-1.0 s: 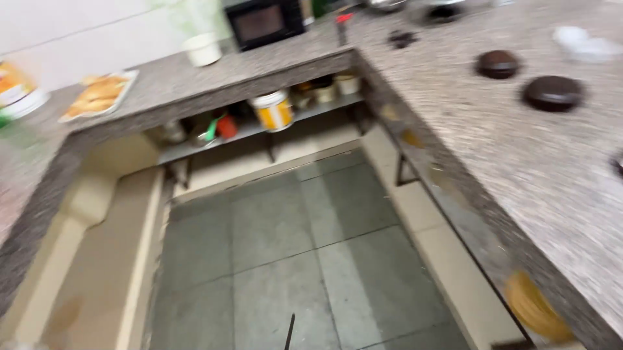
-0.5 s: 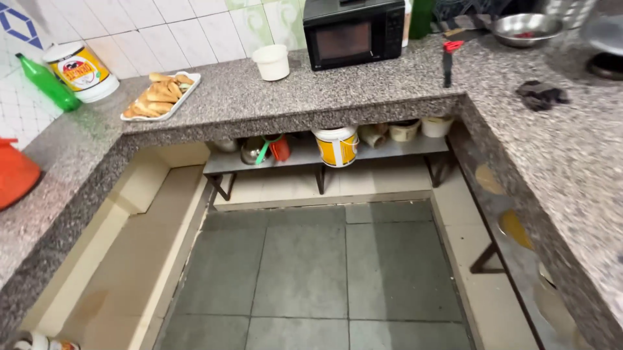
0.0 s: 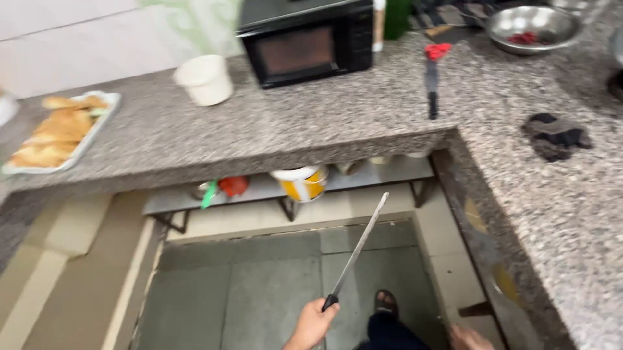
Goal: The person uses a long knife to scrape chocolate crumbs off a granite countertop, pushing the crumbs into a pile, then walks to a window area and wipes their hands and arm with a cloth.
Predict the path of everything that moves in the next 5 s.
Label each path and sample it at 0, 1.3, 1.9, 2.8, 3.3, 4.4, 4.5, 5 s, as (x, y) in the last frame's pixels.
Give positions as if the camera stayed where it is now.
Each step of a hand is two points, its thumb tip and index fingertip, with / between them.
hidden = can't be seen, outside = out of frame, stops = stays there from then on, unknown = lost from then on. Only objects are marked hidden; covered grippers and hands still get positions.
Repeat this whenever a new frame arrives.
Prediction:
long knife with black handle: (356, 253) (474, 128) (527, 145) (505, 143) (516, 151) (476, 144) (483, 139) (534, 164)
dark wiping cloth: (556, 136) (596, 156) (495, 88) (480, 149) (526, 106) (598, 179) (582, 174) (483, 112)
left hand: (337, 312)/(332, 320) (422, 122)/(419, 121) (462, 129)/(453, 125) (448, 123)/(441, 121) (470, 119)/(463, 114) (424, 119)/(418, 115) (433, 115)/(427, 115) (460, 137)/(454, 132)
right hand: (447, 327)/(438, 319) (619, 166)/outside (486, 111)/(493, 88) (474, 159)/(474, 153) (528, 112)/(523, 104) outside (577, 180)/(595, 169) (484, 124)/(481, 102)

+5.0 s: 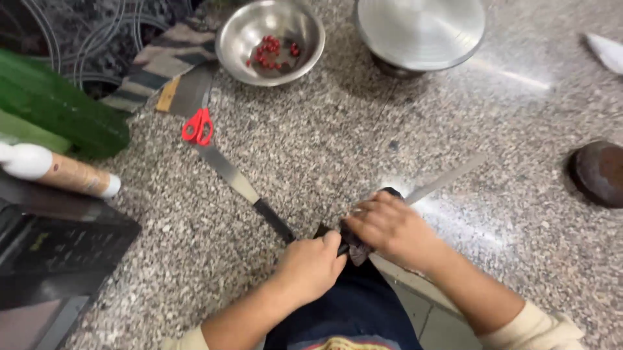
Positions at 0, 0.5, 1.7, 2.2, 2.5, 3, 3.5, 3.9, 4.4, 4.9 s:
long knife with black handle: (413, 197) (372, 219) (357, 96) stops
dark wiping cloth: (360, 233) (429, 189) (492, 189) (370, 193) (397, 181) (399, 253) (368, 247) (376, 205) (373, 174) (359, 184)
left hand: (345, 259)/(330, 248) (309, 268)/(295, 260) (402, 251)/(423, 240) (383, 163)/(392, 148) (373, 149)/(376, 125) (401, 247)/(415, 217) (413, 318)/(426, 296) (431, 235)/(431, 218) (417, 220)/(419, 187) (369, 172)/(355, 148)
right hand: (368, 239)/(344, 216) (441, 190)/(431, 179) (520, 160)/(499, 131) (595, 182)/(522, 120) (455, 254)/(396, 187) (389, 218)/(378, 169) (444, 243)/(406, 177) (478, 268)/(387, 190) (491, 188)/(424, 151) (406, 197)/(352, 167)

